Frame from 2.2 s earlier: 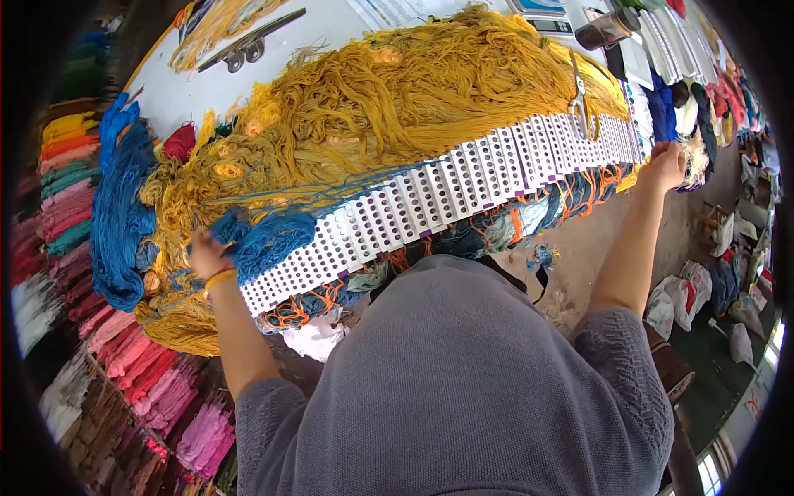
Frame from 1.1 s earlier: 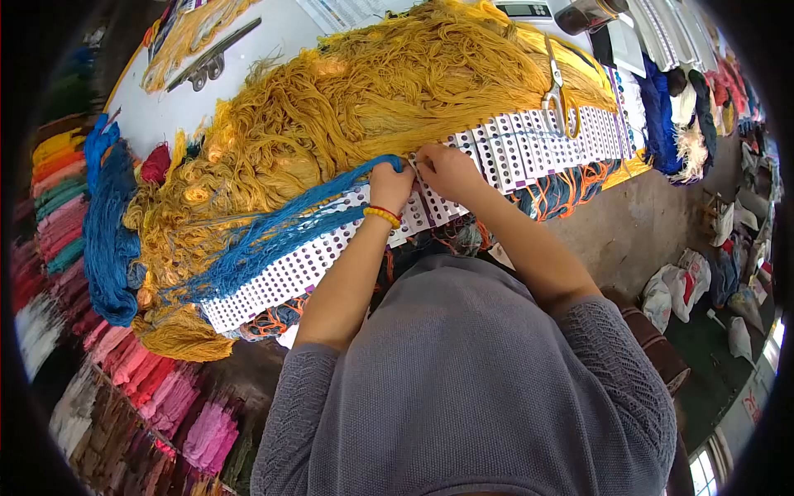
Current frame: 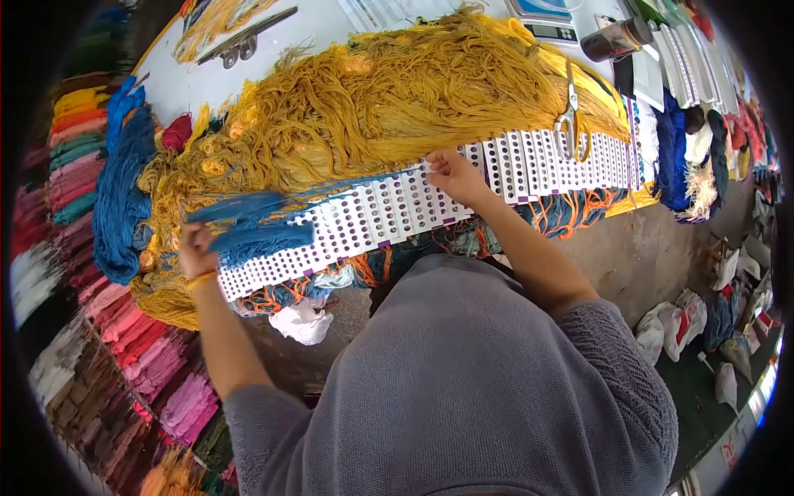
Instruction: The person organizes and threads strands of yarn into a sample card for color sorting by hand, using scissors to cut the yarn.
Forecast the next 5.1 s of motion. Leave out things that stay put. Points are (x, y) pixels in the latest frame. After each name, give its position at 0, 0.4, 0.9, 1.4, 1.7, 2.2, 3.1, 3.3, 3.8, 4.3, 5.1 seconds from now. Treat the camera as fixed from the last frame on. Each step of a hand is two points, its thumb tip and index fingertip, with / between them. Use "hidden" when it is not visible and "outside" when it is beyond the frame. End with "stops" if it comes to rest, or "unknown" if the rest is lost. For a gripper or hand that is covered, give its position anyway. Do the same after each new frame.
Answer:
loose bundle of blue yarn strands: (252, 229) (230, 247) (235, 238) (257, 218) (250, 222) (285, 202) (292, 197) (286, 205) (242, 221) (256, 223) (299, 204)
left hand: (195, 222)/(194, 236) (327, 192)/(351, 188) (328, 206)/(349, 204) (214, 227)/(216, 235) (334, 174)/(346, 178) (431, 165)/(435, 163) (438, 168)/(446, 169) (390, 163)/(393, 170) (367, 180)/(393, 181) (371, 189)/(398, 184) (266, 190)/(264, 195)
right hand: (428, 178)/(430, 163) (374, 202)/(376, 196) (346, 219)/(349, 222) (548, 145)/(547, 154) (567, 140)/(564, 130) (446, 155)/(449, 151) (448, 162)/(450, 165) (445, 167)/(448, 160) (386, 202)/(388, 201) (386, 208)/(386, 209) (531, 172)/(528, 175)

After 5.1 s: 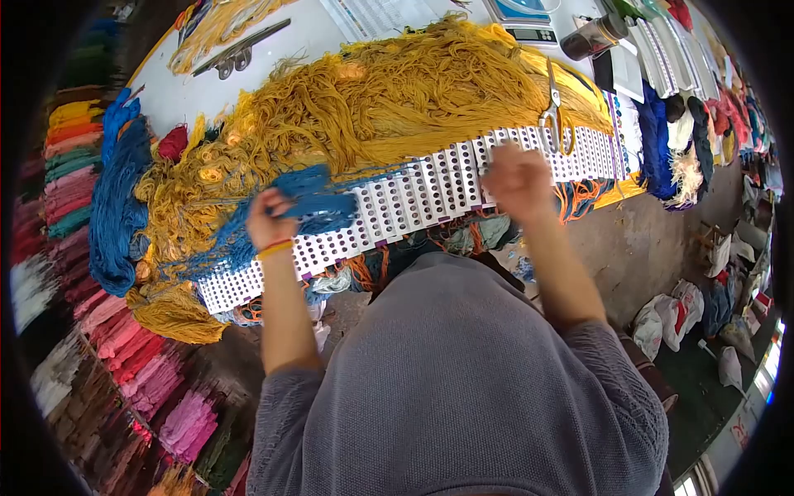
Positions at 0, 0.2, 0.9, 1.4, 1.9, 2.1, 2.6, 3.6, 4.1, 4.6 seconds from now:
loose bundle of blue yarn strands: (298, 205) (260, 225) (299, 199) (304, 196) (319, 202) (272, 222) (260, 216) (262, 217) (268, 214) (279, 205)
left hand: (266, 192)/(264, 197) (202, 222)/(210, 225) (439, 160)/(441, 162) (431, 159)/(437, 161) (302, 172)/(312, 170) (233, 198)/(243, 197) (360, 178)/(397, 173) (376, 191)/(397, 186) (341, 184)/(347, 188) (395, 159)/(398, 163)
right hand: (519, 157)/(517, 161) (659, 148)/(656, 153) (450, 154)/(452, 151) (453, 157)/(455, 153) (450, 159)/(452, 149) (448, 155)/(451, 148) (384, 196)/(386, 201) (389, 203)/(389, 206) (436, 181)/(437, 180) (523, 127)/(521, 125)

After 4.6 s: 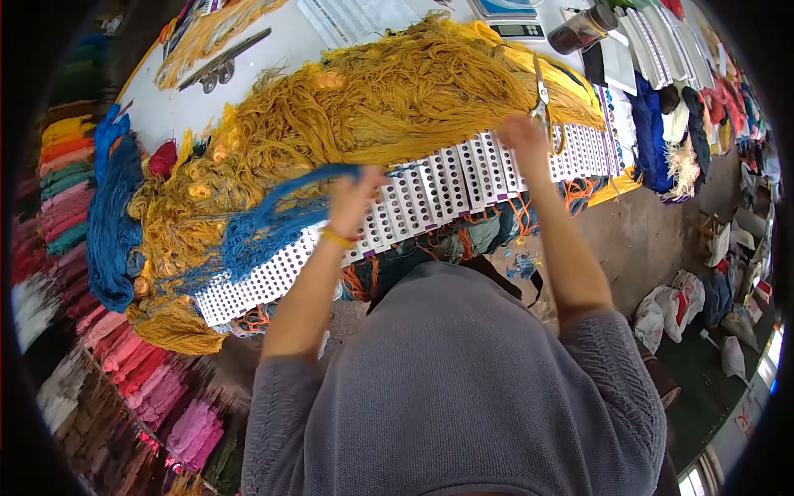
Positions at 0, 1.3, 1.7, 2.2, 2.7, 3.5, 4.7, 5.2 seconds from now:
loose bundle of blue yarn strands: (263, 223) (293, 214) (260, 230) (250, 243) (283, 226) (299, 216) (325, 201) (293, 210)
left hand: (376, 170)/(381, 173) (433, 164)/(428, 173) (209, 221)/(221, 218) (353, 189)/(385, 185) (263, 208)/(265, 221) (439, 164)/(443, 161) (289, 180)/(293, 181) (388, 167)/(417, 168)
right hand: (508, 129)/(507, 126) (451, 160)/(451, 153) (444, 162)/(447, 149) (379, 207)/(378, 208) (448, 166)/(445, 173) (458, 148)/(461, 147) (454, 156)/(458, 145) (405, 189)/(405, 191)

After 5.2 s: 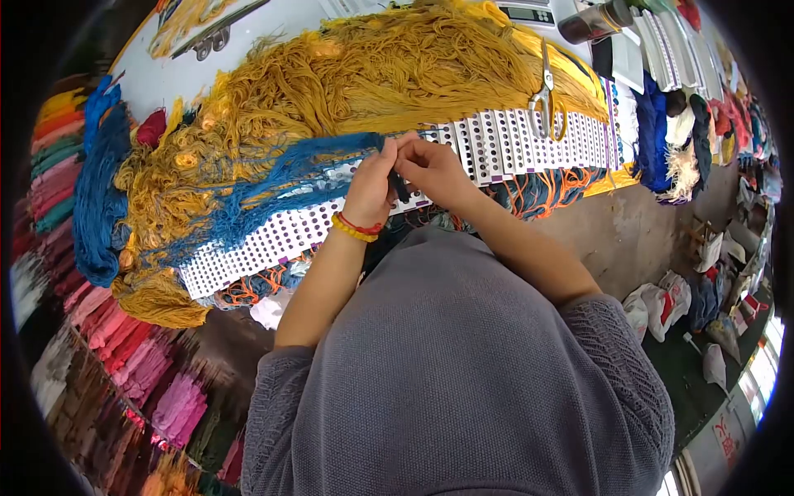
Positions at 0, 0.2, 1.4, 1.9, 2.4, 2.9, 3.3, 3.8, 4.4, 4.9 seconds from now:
loose bundle of blue yarn strands: (279, 180) (269, 185) (234, 195) (300, 178) (337, 159) (345, 163) (335, 154) (290, 174) (282, 185) (332, 162)
left hand: (382, 138)/(413, 141) (369, 139)/(408, 143) (280, 150)/(291, 157) (454, 129)/(453, 132) (451, 119)/(457, 120) (304, 130)/(311, 128) (422, 128)/(437, 129) (413, 136)/(452, 139) (427, 151)/(447, 153) (292, 142)/(290, 153)
right hand: (398, 163)/(398, 165) (397, 163)/(394, 168) (604, 109)/(599, 104) (474, 121)/(476, 120) (475, 129)/(476, 125) (479, 123)/(479, 119) (464, 139)/(462, 138) (437, 162)/(433, 166) (439, 170)/(435, 173) (575, 129)/(576, 139)

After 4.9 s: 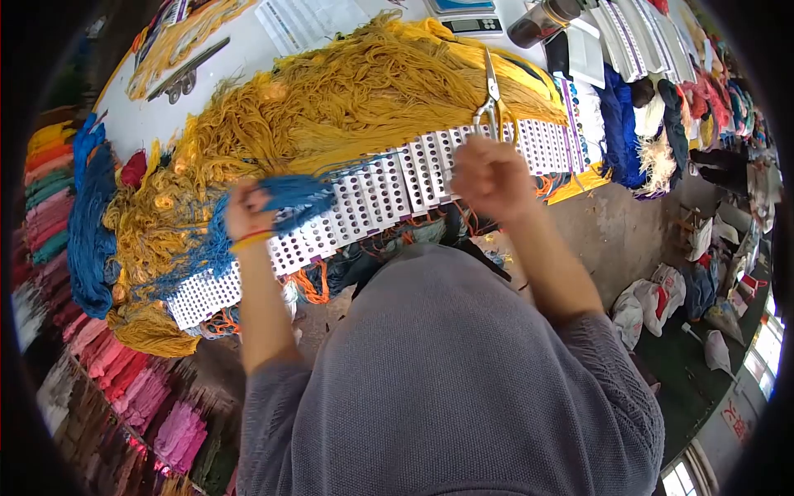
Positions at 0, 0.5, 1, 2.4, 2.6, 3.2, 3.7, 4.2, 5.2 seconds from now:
loose bundle of blue yarn strands: (283, 201) (260, 192) (271, 198) (229, 222) (220, 234) (225, 231) (227, 228) (232, 222) (273, 204)
left hand: (246, 186)/(244, 196) (390, 148)/(397, 154) (414, 147)/(410, 152) (317, 173)/(360, 168) (327, 184)/(354, 178) (343, 186)/(362, 182) (345, 183)/(366, 179) (338, 179)/(358, 177) (420, 147)/(423, 154)
right hand: (495, 142)/(498, 153) (454, 129)/(452, 129) (424, 144)/(426, 142) (351, 197)/(351, 198) (345, 200)/(345, 204) (358, 200)/(357, 202) (361, 198)/(363, 199) (369, 194)/(372, 194) (447, 136)/(447, 135)

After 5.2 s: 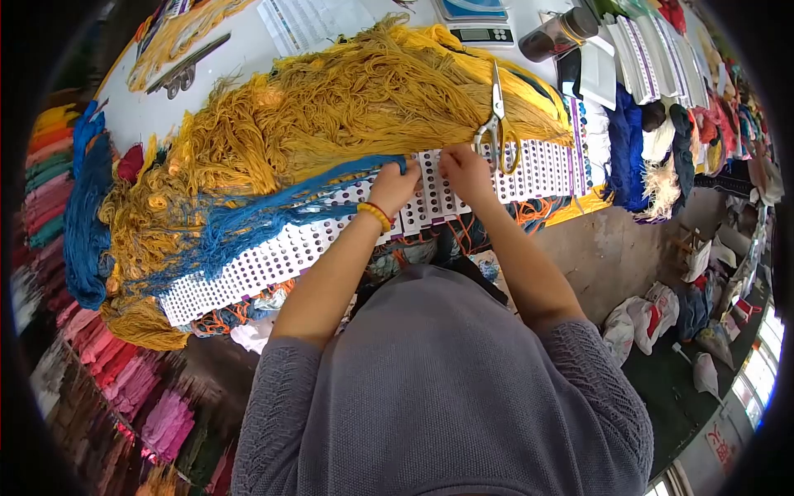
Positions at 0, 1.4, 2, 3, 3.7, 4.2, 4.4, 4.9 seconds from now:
loose bundle of blue yarn strands: (263, 218) (232, 232) (221, 245) (273, 206) (288, 206) (288, 192) (282, 199) (281, 207)
left hand: (416, 166)/(419, 172) (173, 219)/(186, 213) (306, 205)/(357, 194) (397, 160)/(403, 168) (437, 154)/(437, 158) (428, 153)/(432, 151) (414, 150)/(415, 147) (438, 161)/(446, 159)
right hand: (446, 155)/(445, 154) (431, 162)/(433, 155) (341, 223)/(343, 223) (504, 147)/(501, 140) (451, 152)/(452, 152) (457, 160)/(459, 155) (457, 161)/(458, 156) (454, 159)/(453, 160)

